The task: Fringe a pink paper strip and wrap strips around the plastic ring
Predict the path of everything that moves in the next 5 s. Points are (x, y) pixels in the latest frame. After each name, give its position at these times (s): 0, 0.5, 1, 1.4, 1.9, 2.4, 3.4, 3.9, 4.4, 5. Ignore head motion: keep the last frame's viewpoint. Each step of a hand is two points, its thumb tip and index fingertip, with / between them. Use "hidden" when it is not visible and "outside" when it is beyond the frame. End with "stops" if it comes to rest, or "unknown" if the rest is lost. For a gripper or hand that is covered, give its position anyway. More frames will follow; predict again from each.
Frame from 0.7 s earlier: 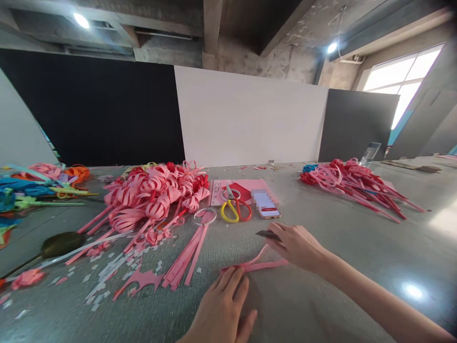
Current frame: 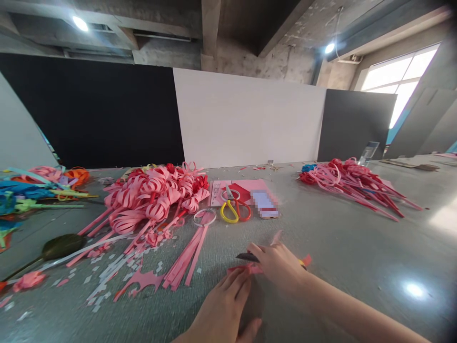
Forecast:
yellow utility knife: (271, 261) (272, 257) (281, 249) (282, 252) (282, 253) (283, 252) (302, 241) (262, 250) (257, 253) (258, 251)
pink paper strip: (256, 269) (251, 264) (247, 263) (245, 263) (245, 262) (246, 263) (255, 260) (253, 263) (249, 263) (247, 264)
left hand: (258, 325)/(254, 279) (251, 314)/(252, 280) stops
right hand: (263, 261)/(255, 258) (261, 258)/(256, 254) (259, 257)/(258, 259) (259, 259)/(258, 261) (258, 261)/(255, 261) (260, 259)/(258, 261) (275, 245)/(276, 249) (258, 255)/(247, 242) (249, 258)/(245, 250) (251, 255)/(244, 243)

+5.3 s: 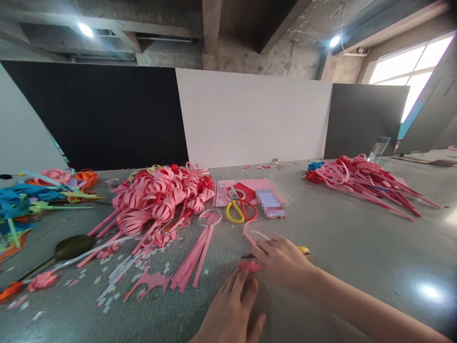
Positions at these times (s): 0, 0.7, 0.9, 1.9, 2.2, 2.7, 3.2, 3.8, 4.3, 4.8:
yellow utility knife: (280, 253) (288, 256) (288, 255) (300, 244) (296, 250) (285, 257) (285, 260) (287, 256) (289, 254) (291, 247)
right hand: (261, 257)/(259, 258) (265, 263)/(262, 264) (264, 263)/(261, 264) (276, 252)/(277, 254) (269, 257)/(267, 259) (260, 264)/(260, 265) (261, 264)/(259, 265) (263, 263)/(261, 264) (268, 259)/(263, 262) (272, 249)/(274, 249)

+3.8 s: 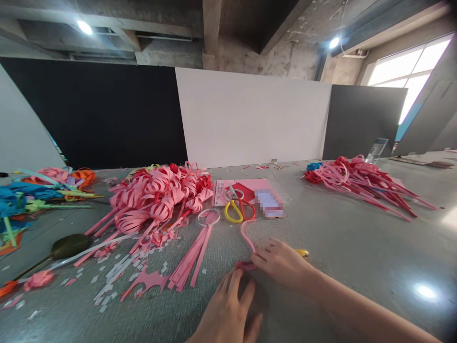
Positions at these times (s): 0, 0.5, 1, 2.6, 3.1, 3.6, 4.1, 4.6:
yellow utility knife: (284, 255) (287, 253) (289, 247) (292, 279) (286, 275) (285, 275) (284, 273) (275, 259)
left hand: (254, 315)/(255, 283) (255, 314)/(256, 283) (255, 314)/(255, 284) (264, 287)/(265, 276) unknown
right hand: (260, 263)/(259, 263) (265, 259)/(261, 261) (270, 249)/(272, 249) (260, 247)/(263, 257) (260, 247)/(265, 257) (259, 247)/(262, 257) (259, 247)/(259, 257) (258, 249)/(257, 252)

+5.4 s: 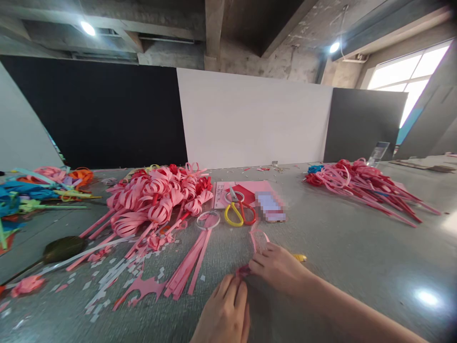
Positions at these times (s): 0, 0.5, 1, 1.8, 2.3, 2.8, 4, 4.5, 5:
yellow utility knife: (281, 262) (277, 258) (277, 257) (281, 254) (283, 253) (291, 250) (292, 249) (294, 242) (294, 243)
right hand: (256, 266)/(257, 270) (254, 267)/(254, 269) (255, 265)/(256, 269) (258, 259)/(258, 264) (262, 257)/(261, 262) (266, 254)/(266, 256) (261, 247)/(262, 251) (274, 232)/(276, 235) (276, 233)/(274, 237)

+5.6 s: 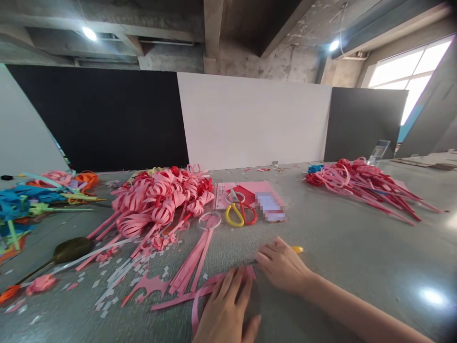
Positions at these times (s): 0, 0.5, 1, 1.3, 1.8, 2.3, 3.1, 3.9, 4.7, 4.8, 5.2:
yellow utility knife: (278, 255) (280, 256) (281, 258) (281, 258) (283, 257) (282, 257) (285, 258) (289, 258) (296, 252) (296, 252) (281, 258)
right hand: (260, 259)/(262, 264) (260, 266)/(262, 269) (260, 269)/(260, 272) (262, 269)/(261, 271) (262, 267)/(263, 271) (263, 267)/(263, 271) (265, 267)/(266, 271) (268, 266)/(271, 270) (274, 250)/(271, 251) (273, 249)/(270, 250) (260, 266)/(260, 271)

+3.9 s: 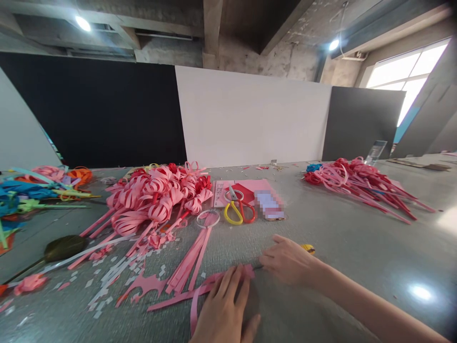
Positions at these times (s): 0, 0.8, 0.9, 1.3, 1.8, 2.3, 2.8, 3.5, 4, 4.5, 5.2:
yellow utility knife: (288, 256) (296, 250) (296, 250) (281, 256) (281, 260) (283, 260) (284, 263) (284, 255) (279, 239) (269, 256) (265, 243)
pink paper strip: (204, 290) (203, 290) (203, 290) (203, 290) (204, 290) (204, 290) (203, 290) (205, 293) (210, 298) (208, 301) (207, 301)
left hand: (257, 316)/(251, 276) (257, 318)/(253, 279) (257, 318)/(253, 279) (256, 316)/(253, 278) (257, 318)/(253, 277) (255, 318)/(253, 278) (257, 318)/(252, 278) (253, 318)/(257, 283) (259, 317)/(267, 295) (261, 322)/(271, 310) (260, 316)/(267, 311)
right hand: (267, 265)/(270, 269) (273, 249)/(270, 249) (272, 248)/(269, 249) (259, 264)/(259, 269) (258, 268)/(258, 271) (258, 268)/(259, 272) (258, 271)/(259, 273) (262, 256)/(261, 258) (271, 240)/(267, 235) (267, 246)/(263, 239) (268, 255)/(258, 231)

